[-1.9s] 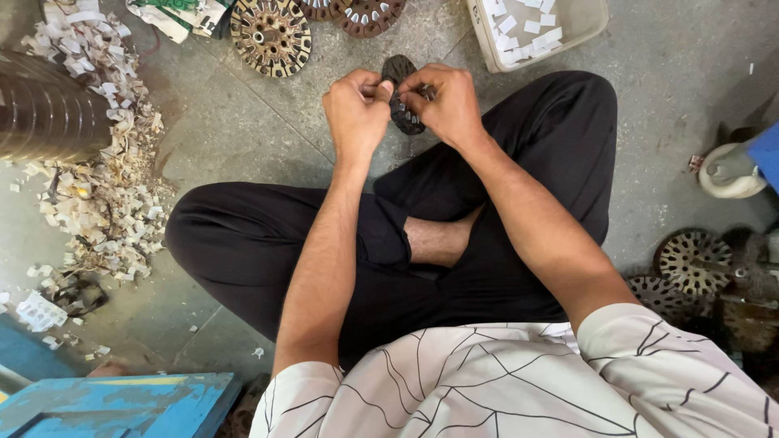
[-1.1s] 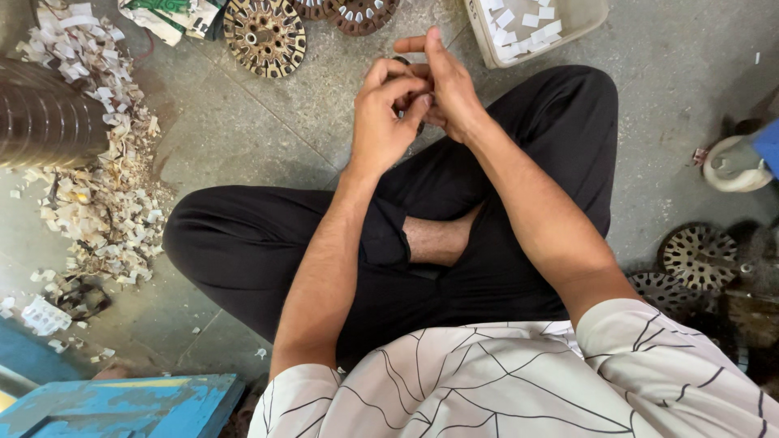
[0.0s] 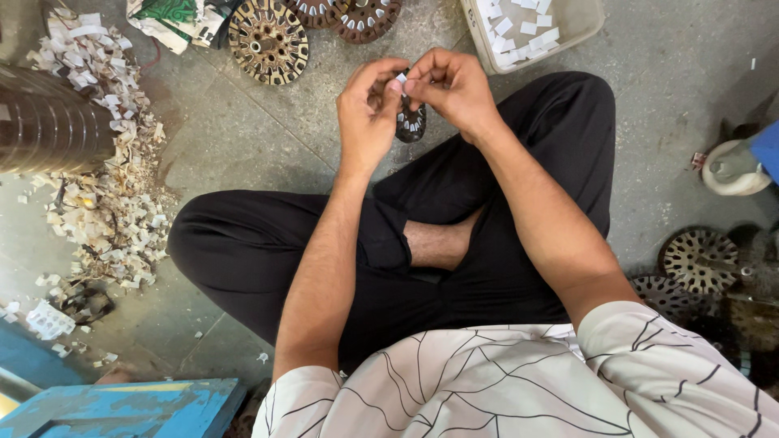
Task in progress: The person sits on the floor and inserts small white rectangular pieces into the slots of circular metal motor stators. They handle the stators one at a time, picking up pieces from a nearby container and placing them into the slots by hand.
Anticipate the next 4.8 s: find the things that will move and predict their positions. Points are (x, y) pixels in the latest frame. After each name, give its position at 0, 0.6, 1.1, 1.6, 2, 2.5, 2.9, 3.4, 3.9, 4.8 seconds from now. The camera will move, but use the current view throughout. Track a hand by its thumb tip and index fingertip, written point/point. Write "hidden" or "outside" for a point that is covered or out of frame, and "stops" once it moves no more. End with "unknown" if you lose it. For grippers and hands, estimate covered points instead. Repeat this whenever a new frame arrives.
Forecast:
dark round slotted stator with shaft: (409, 108) (410, 103) (409, 102) (411, 103) (410, 102) (402, 102) (399, 96) (402, 95) (402, 98) (421, 99)
left hand: (397, 82)/(403, 65) (401, 77)/(400, 70) (400, 82)/(401, 77) (395, 86)/(389, 86) (400, 81)/(389, 84) (387, 79)/(382, 83) (384, 82)/(380, 85) (386, 80)/(382, 82) (384, 81)/(380, 84) (410, 102)/(413, 78)
right hand: (405, 84)/(410, 80) (414, 72)/(418, 68) (413, 77)/(417, 76) (402, 84)/(402, 70) (403, 79)/(398, 69) (405, 84)/(402, 71) (402, 90)/(398, 84) (407, 91)/(407, 83) (403, 93)/(401, 87) (432, 97)/(429, 88)

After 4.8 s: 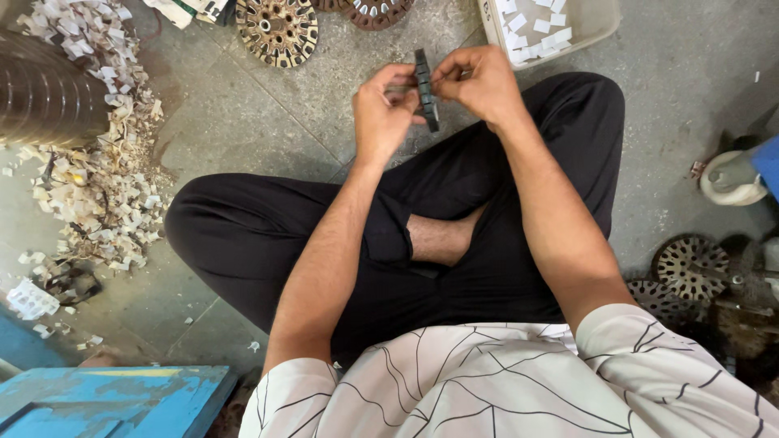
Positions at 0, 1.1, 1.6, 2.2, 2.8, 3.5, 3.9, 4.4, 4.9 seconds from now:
dark round slotted stator with shaft: (426, 90) (413, 90) (419, 94) (418, 91) (421, 90) (410, 98) (405, 92) (412, 91) (418, 92)
small white rectangular piece: hidden (403, 69) (412, 60) (411, 72) (414, 65) (406, 81) (407, 84) (407, 89) hidden
left hand: (415, 93)/(419, 68) (394, 63)/(391, 58) (406, 65)/(404, 62) (404, 75)/(401, 75) (408, 76)/(407, 72) (397, 72)/(392, 78) (391, 74)/(391, 80) (396, 75)/(391, 78) (419, 84)/(417, 63)
right hand: (437, 89)/(435, 80) (410, 57)/(410, 41) (417, 58)/(419, 50) (419, 72)/(424, 71) (416, 68)/(416, 56) (417, 86)/(413, 73) (410, 92)/(405, 82) (412, 92)/(412, 82) (458, 18)/(408, 45)

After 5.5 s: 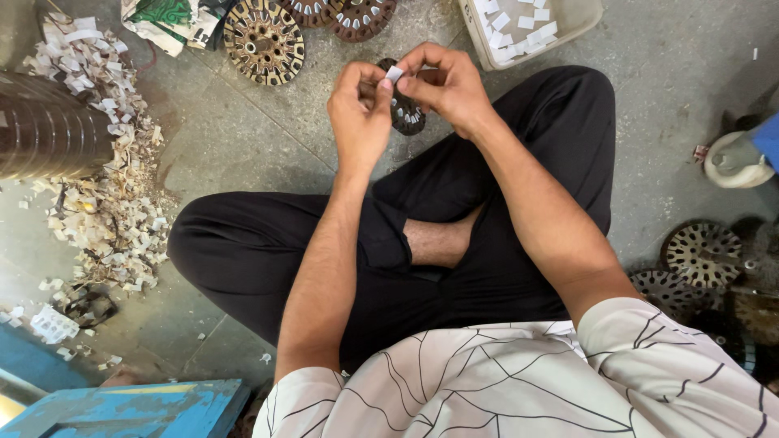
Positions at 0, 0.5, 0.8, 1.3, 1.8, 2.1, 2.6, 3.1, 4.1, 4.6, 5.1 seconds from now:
left hand: (386, 83)/(381, 80) (392, 78)/(390, 73) (392, 77)/(395, 59) (391, 76)/(393, 73) (393, 88)/(391, 88) (395, 87)/(389, 86) (384, 87)/(377, 82) (384, 84)/(385, 90) (383, 105)/(378, 84) (425, 110)/(424, 101) (385, 81)/(382, 64)
right hand: (397, 84)/(398, 74) (401, 78)/(402, 74) (396, 97)/(402, 81) (403, 70)/(406, 69) (403, 86)/(408, 86) (400, 85)/(397, 75) (403, 90)/(401, 76) (401, 89)/(397, 84) (400, 98)/(400, 91) (439, 36)/(395, 64) (398, 94)/(398, 83)

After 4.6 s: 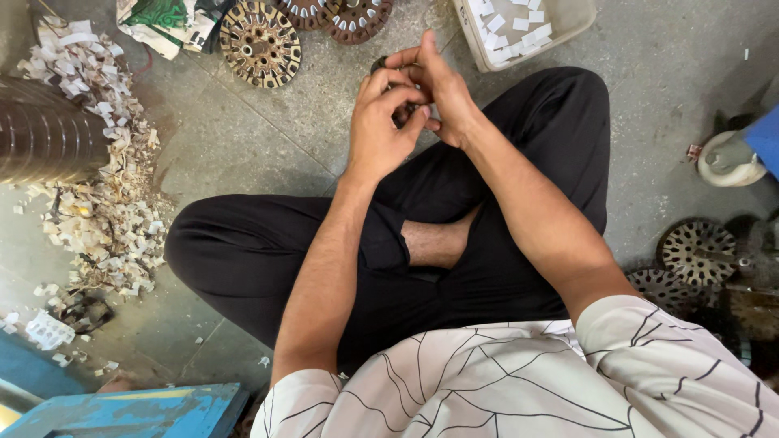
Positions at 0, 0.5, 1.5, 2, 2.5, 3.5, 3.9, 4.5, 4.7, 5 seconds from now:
small white rectangular piece: hidden (386, 88) (392, 91) (399, 76) (393, 88) hidden hidden hidden hidden hidden
left hand: (422, 111)/(421, 102) (381, 82)/(378, 66) (392, 90)/(387, 90) (390, 95)/(379, 76) (383, 87)/(382, 83) (372, 103)/(376, 82) (375, 102)/(375, 72) (421, 106)/(424, 93) (408, 86)/(405, 81) (402, 85)/(403, 80)
right hand: (435, 37)/(391, 65) (395, 95)/(394, 84) (398, 91)/(397, 83) (406, 81)/(405, 68) (400, 89)/(398, 81) (399, 94)/(398, 86) (405, 63)/(400, 74) (440, 29)/(399, 62) (436, 30)/(403, 62) (418, 43)/(400, 73)

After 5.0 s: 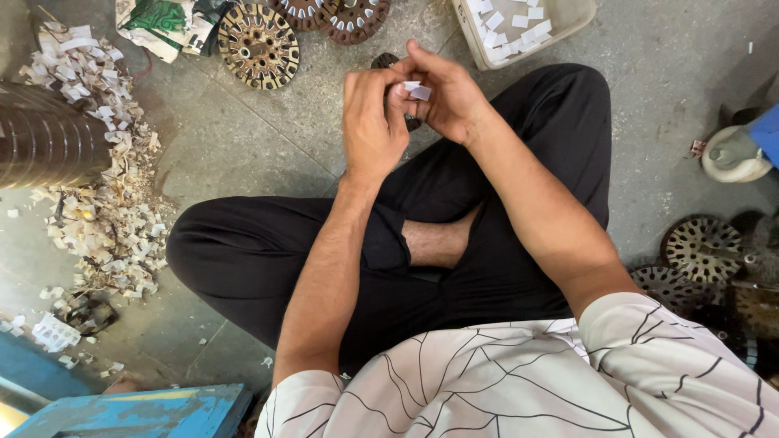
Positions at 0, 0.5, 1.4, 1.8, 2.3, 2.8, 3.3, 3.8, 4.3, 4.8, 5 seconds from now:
small white rectangular piece: (411, 86) (398, 84) (381, 89) (391, 74) (396, 88) (395, 73) (395, 81) (394, 88) hidden hidden hidden
small white rectangular piece: (421, 94) (421, 90) (421, 83) (422, 80) (423, 76) (424, 73) (414, 79) (422, 81) (418, 80) (415, 79) (404, 83)
left hand: (400, 85)/(400, 80) (381, 75)/(379, 69) (371, 84)/(359, 66) (388, 81)/(382, 70) (388, 89)/(386, 88) (382, 83)/(382, 72) (381, 97)/(373, 78) (380, 102)/(374, 81) (379, 105)/(375, 82) (378, 88)/(374, 71) (400, 89)/(400, 68)
right hand: (416, 42)/(398, 72) (403, 72)/(397, 75) (397, 88)/(389, 71) (398, 73)/(402, 68) (402, 88)/(405, 83) (400, 79)/(401, 65) (401, 84)/(397, 76) (400, 92)/(406, 76) (401, 94)/(399, 85) (406, 95)/(397, 54) (403, 93)/(400, 36)

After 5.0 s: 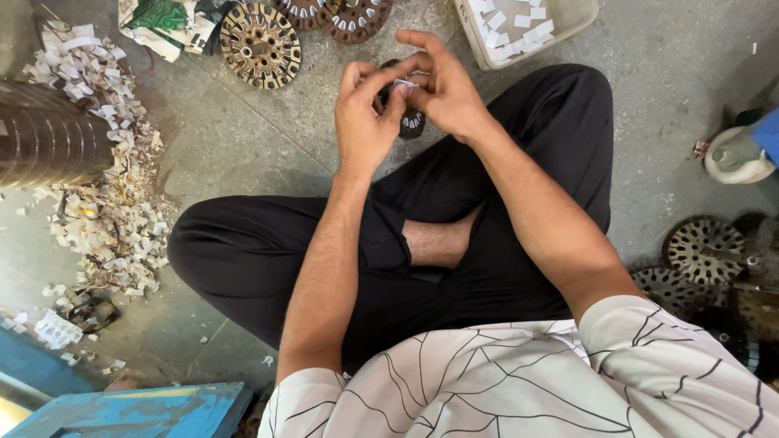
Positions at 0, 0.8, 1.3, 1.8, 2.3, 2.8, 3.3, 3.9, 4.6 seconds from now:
left hand: (400, 89)/(400, 68) (389, 79)/(385, 76) (390, 88)/(388, 90) (394, 88)/(389, 90) (387, 88)/(383, 83) (376, 90)/(379, 85) (378, 96)/(377, 81) (377, 98)/(378, 84) (374, 101)/(368, 77)
right hand: (403, 93)/(400, 36) (399, 72)/(401, 70) (403, 84)/(406, 79) (400, 87)/(399, 77) (409, 83)/(408, 70) (397, 85)/(397, 76) (398, 95)/(401, 77) (397, 91)/(400, 87) (398, 93)/(398, 90)

